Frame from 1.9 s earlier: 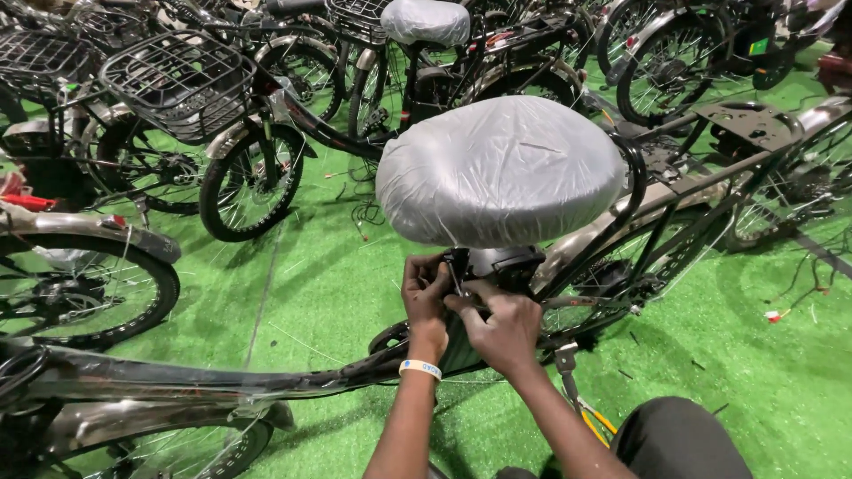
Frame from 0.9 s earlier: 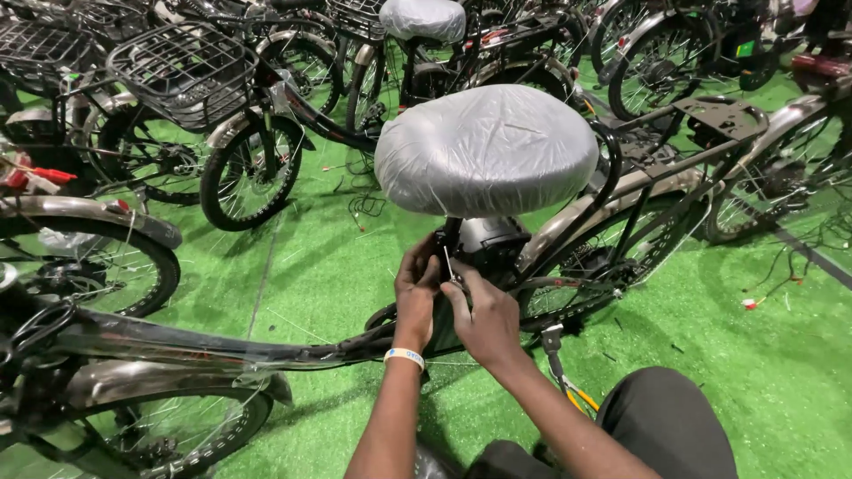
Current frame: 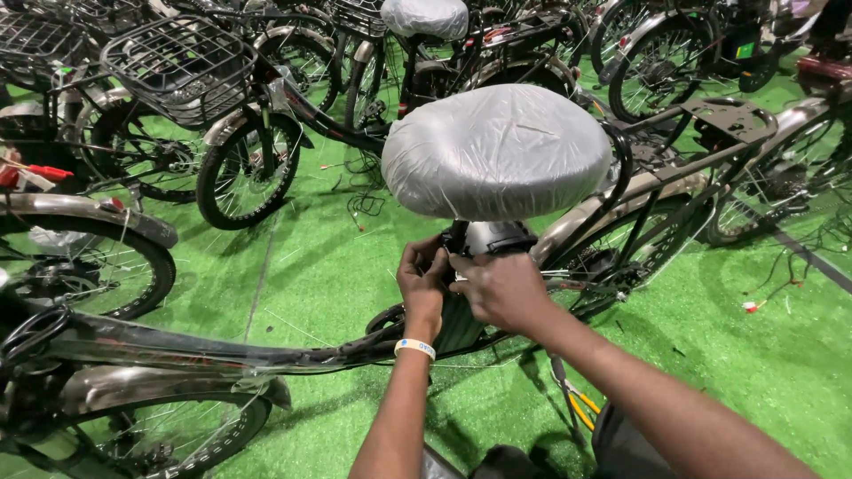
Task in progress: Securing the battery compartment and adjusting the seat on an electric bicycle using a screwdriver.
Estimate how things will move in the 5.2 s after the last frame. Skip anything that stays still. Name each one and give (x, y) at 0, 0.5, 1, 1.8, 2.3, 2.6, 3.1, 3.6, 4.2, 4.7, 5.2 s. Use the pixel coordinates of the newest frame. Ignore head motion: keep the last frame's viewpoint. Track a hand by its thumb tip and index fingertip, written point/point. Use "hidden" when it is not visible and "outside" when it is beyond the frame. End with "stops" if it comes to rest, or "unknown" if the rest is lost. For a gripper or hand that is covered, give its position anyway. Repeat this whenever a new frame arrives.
silver folding hex key tool: (461, 273) (456, 276) (454, 279) (463, 265) (460, 280) (462, 279) (464, 278) (464, 282) (469, 255) (468, 259) (467, 263)
right hand: (457, 294)/(478, 291) (453, 280)/(451, 263) (453, 286)/(452, 270) (463, 291)/(457, 278) (455, 290)/(466, 275) (450, 293)/(475, 288) (449, 287)/(463, 276) (459, 294)/(459, 267) (472, 281)/(460, 267) (474, 280)/(461, 270) (472, 286)/(482, 290)

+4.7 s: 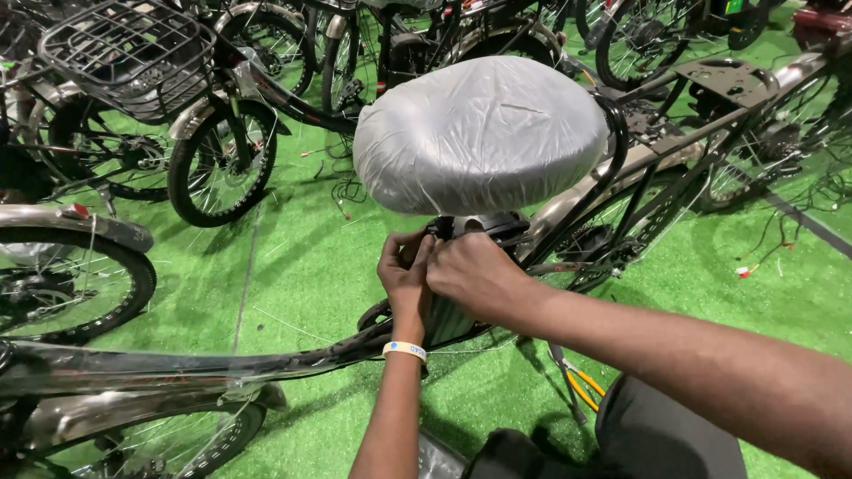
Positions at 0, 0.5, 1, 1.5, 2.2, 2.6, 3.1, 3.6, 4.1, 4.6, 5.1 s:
silver folding hex key tool: (453, 251) (452, 254) (446, 263) (478, 274) (555, 127) (566, 134) (608, 141) (509, 350) (432, 443) outside outside
left hand: (429, 236)/(422, 236) (427, 232)/(421, 235) (425, 237)/(419, 235) (363, 190)/(354, 181) (417, 94)/(375, 111) (434, 104)/(383, 119) (425, 106)/(374, 120) (419, 286)/(380, 249) (397, 434)/(391, 413) outside outside
right hand: (460, 272)/(447, 262) (458, 279)/(469, 282) (444, 281)/(455, 265) (486, 291)/(488, 267) (531, 141)/(547, 157) (541, 145)/(558, 147) (556, 133)/(572, 169) (491, 347)/(494, 353) (451, 472)/(433, 436) outside outside

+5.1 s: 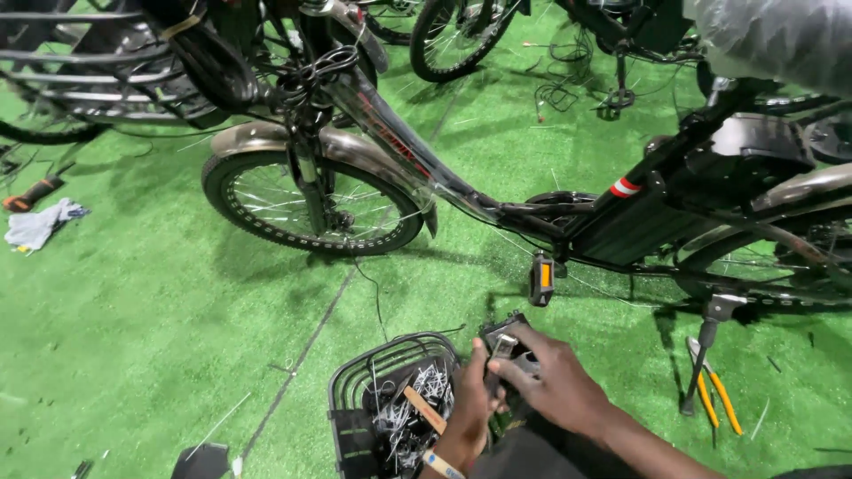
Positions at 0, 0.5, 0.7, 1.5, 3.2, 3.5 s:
black wire basket of screws and parts: (399, 406) (399, 406) (399, 406) (409, 412) (522, 375) hidden
left hand: (473, 340)/(507, 363) (485, 357)/(492, 379) (473, 360)/(477, 364) (367, 424)/(330, 406) outside unknown
right hand: (492, 367)/(493, 338) (504, 367)/(505, 348) (497, 370)/(501, 357) (457, 386)/(470, 361) (643, 301)/(650, 329) outside

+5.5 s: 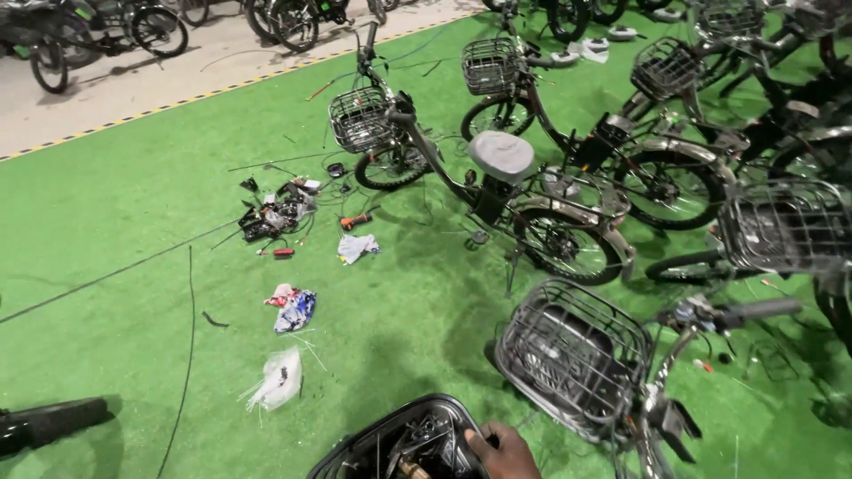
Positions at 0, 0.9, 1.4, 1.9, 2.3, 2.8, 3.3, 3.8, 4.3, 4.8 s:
black wire basket of screws and parts: (406, 452) (351, 281) (329, 232) (330, 176) (353, 158) (360, 149) (377, 155) (405, 166) (424, 183) (417, 170)
right hand: (470, 433)/(484, 450) (393, 250)/(401, 263) (366, 210)/(373, 224) (362, 146)/(374, 160) (388, 141)/(388, 152) (387, 135)/(403, 159) (406, 148)/(419, 172) (436, 154)/(436, 173) (456, 176)/(453, 192) (450, 168)/(452, 179)

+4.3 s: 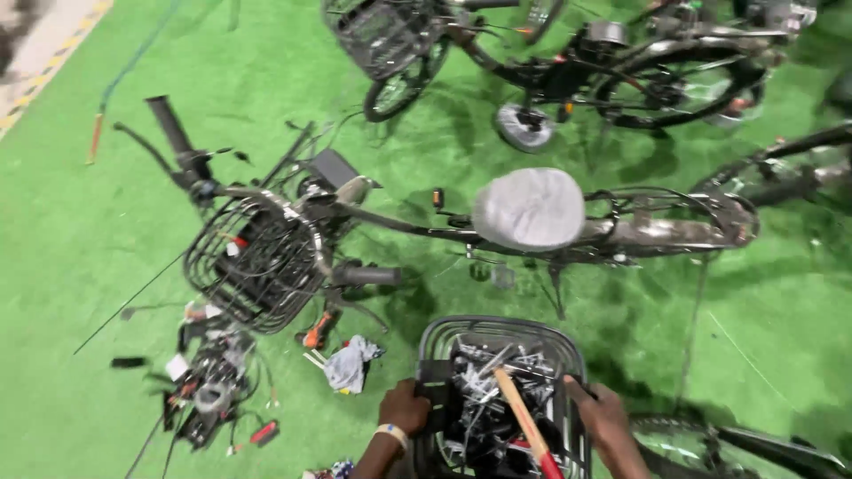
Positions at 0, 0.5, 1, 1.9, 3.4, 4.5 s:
black wire basket of screws and parts: (503, 399) (478, 375) (450, 393) (465, 355) (462, 331) (462, 331)
left hand: (421, 401)/(419, 396) (391, 405)/(390, 402) (360, 426)/(361, 422) (436, 349)/(426, 344) (419, 376)/(426, 369) (445, 362)/(453, 359)
right hand: (566, 379)/(571, 402) (537, 357)/(560, 383) (499, 377)/(513, 393) (496, 340)/(501, 358) (446, 370)/(447, 369) (450, 363)/(450, 361)

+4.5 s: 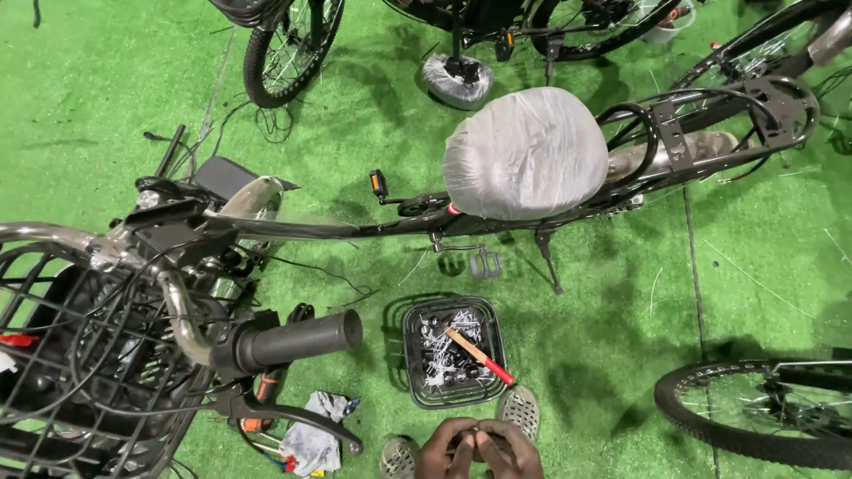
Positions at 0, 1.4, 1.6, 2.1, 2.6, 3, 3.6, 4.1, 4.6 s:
plastic-wrapped bicycle saddle with post: (524, 154) (586, 101) (622, 87) (657, 63) (779, 54) (620, 347) (406, 425) (363, 413) (363, 396)
left hand: (469, 435)/(477, 424) (604, 74)/(501, 64) (654, 43)/(527, 51) (629, 61)/(547, 26) (794, 28)/(662, 7) (589, 345)/(547, 339) (396, 435)/(376, 446) (370, 413)/(341, 436) (418, 362)/(407, 349)
right hand: (479, 434)/(474, 429) (676, 88)/(662, 122) (731, 73)/(698, 89) (775, 67)/(738, 51) outside (690, 325)/(656, 318) (458, 406)/(463, 393) (464, 393)/(470, 390) (465, 365)/(468, 361)

